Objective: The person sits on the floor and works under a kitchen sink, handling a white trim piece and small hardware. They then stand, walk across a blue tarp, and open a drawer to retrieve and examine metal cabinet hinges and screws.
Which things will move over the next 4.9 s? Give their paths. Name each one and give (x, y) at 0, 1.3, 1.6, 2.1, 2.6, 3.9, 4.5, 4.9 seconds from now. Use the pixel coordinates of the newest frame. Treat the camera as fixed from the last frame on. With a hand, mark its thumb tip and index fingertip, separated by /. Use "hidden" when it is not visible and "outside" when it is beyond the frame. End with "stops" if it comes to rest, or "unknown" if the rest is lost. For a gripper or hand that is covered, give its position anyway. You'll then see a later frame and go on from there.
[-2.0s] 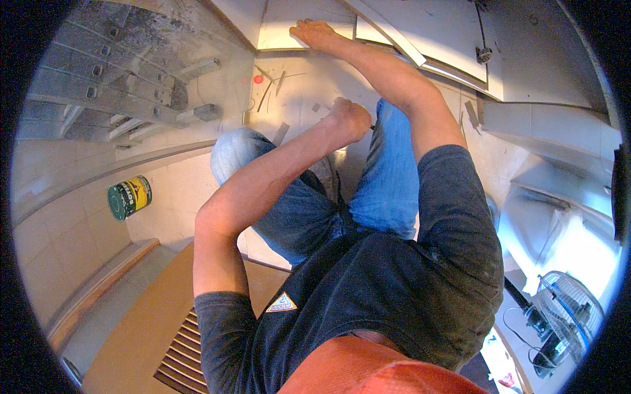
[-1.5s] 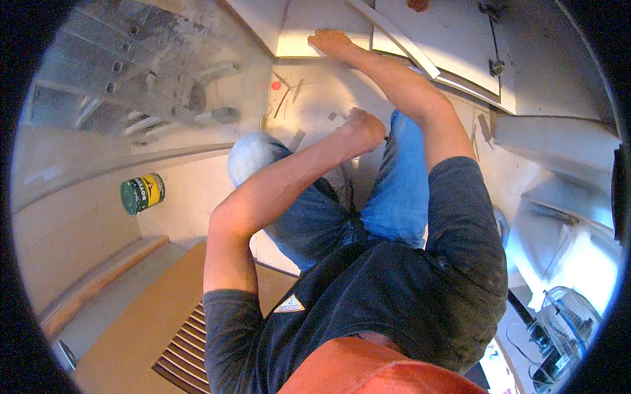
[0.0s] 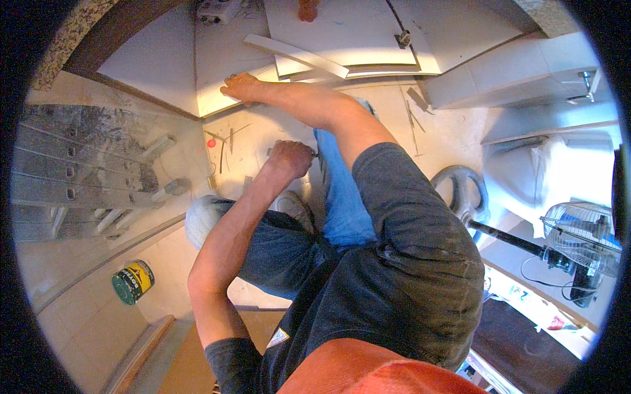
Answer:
long white trim strip: (298, 54) (298, 54) (298, 54) (298, 54) (298, 54) (368, 41) (374, 37) (374, 65)
dark sandpaper piece: hidden hidden hidden hidden hidden hidden (387, 66) (401, 16)
left hand: (303, 164)/(300, 161) (307, 161)/(304, 159) (307, 162)/(304, 159) (307, 162)/(303, 160) (308, 158)/(305, 155) (317, 147)/(315, 148) (343, 67)/(332, 77) (320, 60)/(314, 62)
right hand: (243, 99)/(227, 91) (247, 97)/(228, 88) (248, 98)/(228, 88) (246, 94)/(228, 89) (234, 95)/(226, 89) (376, 67)/(383, 56) (380, 65)/(388, 54) (388, 77)/(390, 68)

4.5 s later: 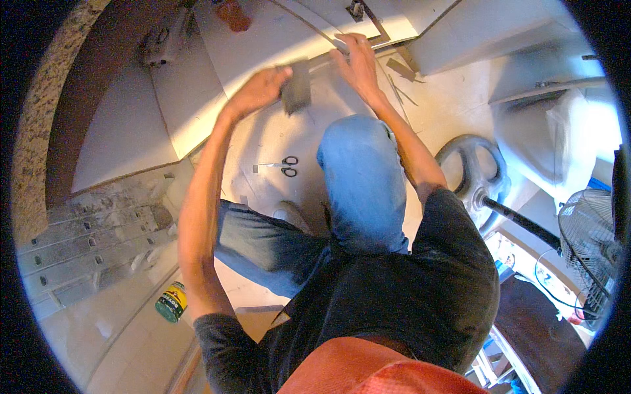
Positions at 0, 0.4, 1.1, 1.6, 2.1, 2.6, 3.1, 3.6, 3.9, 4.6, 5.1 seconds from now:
long white trim strip: (312, 26) (313, 66) hidden hidden hidden hidden hidden hidden hidden hidden hidden
dark sandpaper piece: (296, 87) (292, 9) (292, 9) (292, 9) hidden hidden hidden hidden hidden hidden hidden
left hand: (288, 73)/(284, 85) (261, 76)/(263, 74) unknown
right hand: (334, 52)/(340, 36) (341, 69)/(343, 55) (434, 249)/(451, 225) (392, 326)/(393, 317) (507, 334)/(501, 324) (423, 349)/(419, 348) (464, 377)/(462, 373) outside (446, 386)/(445, 382) outside outside/(403, 390)

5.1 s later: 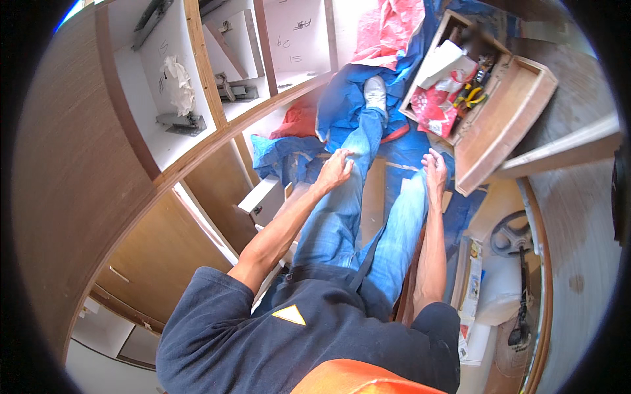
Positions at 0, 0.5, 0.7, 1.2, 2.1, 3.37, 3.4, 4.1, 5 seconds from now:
small white panel with brown edge: (223, 56) (223, 56) (223, 56) (215, 52) (203, 65) (223, 59) (223, 59) (223, 59) hidden
left hand: (352, 163)/(352, 153) (342, 157)/(345, 149) (340, 155)/(343, 148) (339, 149)/(342, 144) (333, 144)/(338, 140) (341, 148)/(344, 143) (342, 148)/(346, 144) (367, 163)/(369, 157) (341, 207)/(344, 199)
right hand: (428, 155)/(428, 150) (339, 92)/(339, 88) (298, 62)/(298, 55) (229, 52)/(238, 38) (212, 71)/(211, 55) (299, 66)/(299, 56) (314, 68)/(315, 59) (443, 159)/(445, 151) (480, 184)/(480, 172)

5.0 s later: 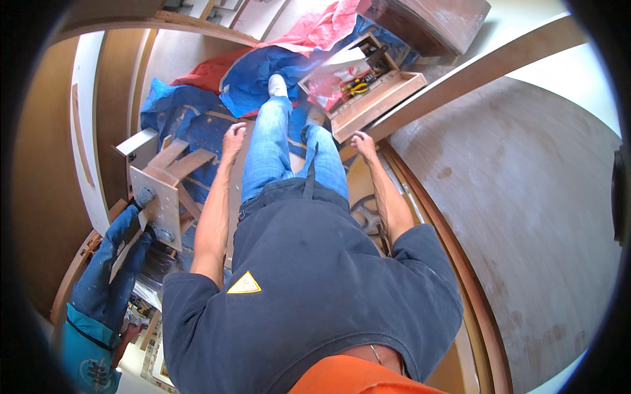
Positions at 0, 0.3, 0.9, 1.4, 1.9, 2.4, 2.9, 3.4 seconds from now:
left hand: (243, 129)/(245, 125) (243, 174)/(244, 170) (254, 201)/(255, 197) (254, 194)/(255, 190) (260, 230)/(260, 224) (232, 254)/(232, 249) (246, 285)/(248, 282) (222, 293)/(225, 290)
right hand: (354, 137)/(354, 132) (347, 138)/(347, 132) (338, 135)/(337, 131) (323, 127)/(322, 123) (260, 110)/(263, 106) (204, 225)/(205, 219) (209, 257)/(210, 252) (203, 274)/(206, 270)

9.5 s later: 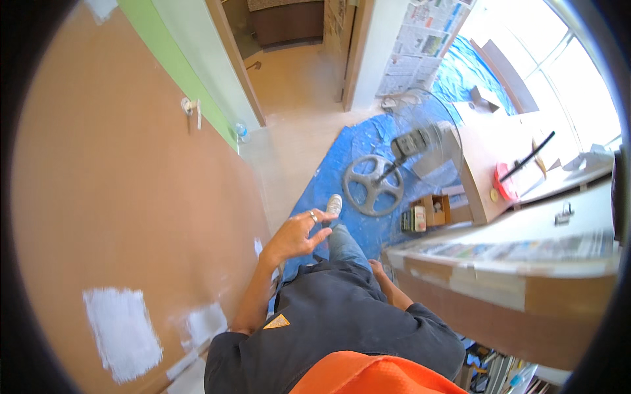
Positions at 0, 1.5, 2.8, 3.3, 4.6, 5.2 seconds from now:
left hand: (329, 231)/(333, 216) (380, 28)/(383, 30) (472, 51)/(472, 52) (468, 38)/(466, 39) (438, 25)/(434, 26) (432, 30)/(428, 32)
right hand: (365, 261)/(363, 259) (393, 79)/(392, 83) (469, 74)/(467, 76) (477, 69)/(475, 71) (417, 7)/(412, 11) (407, 10)/(407, 14)

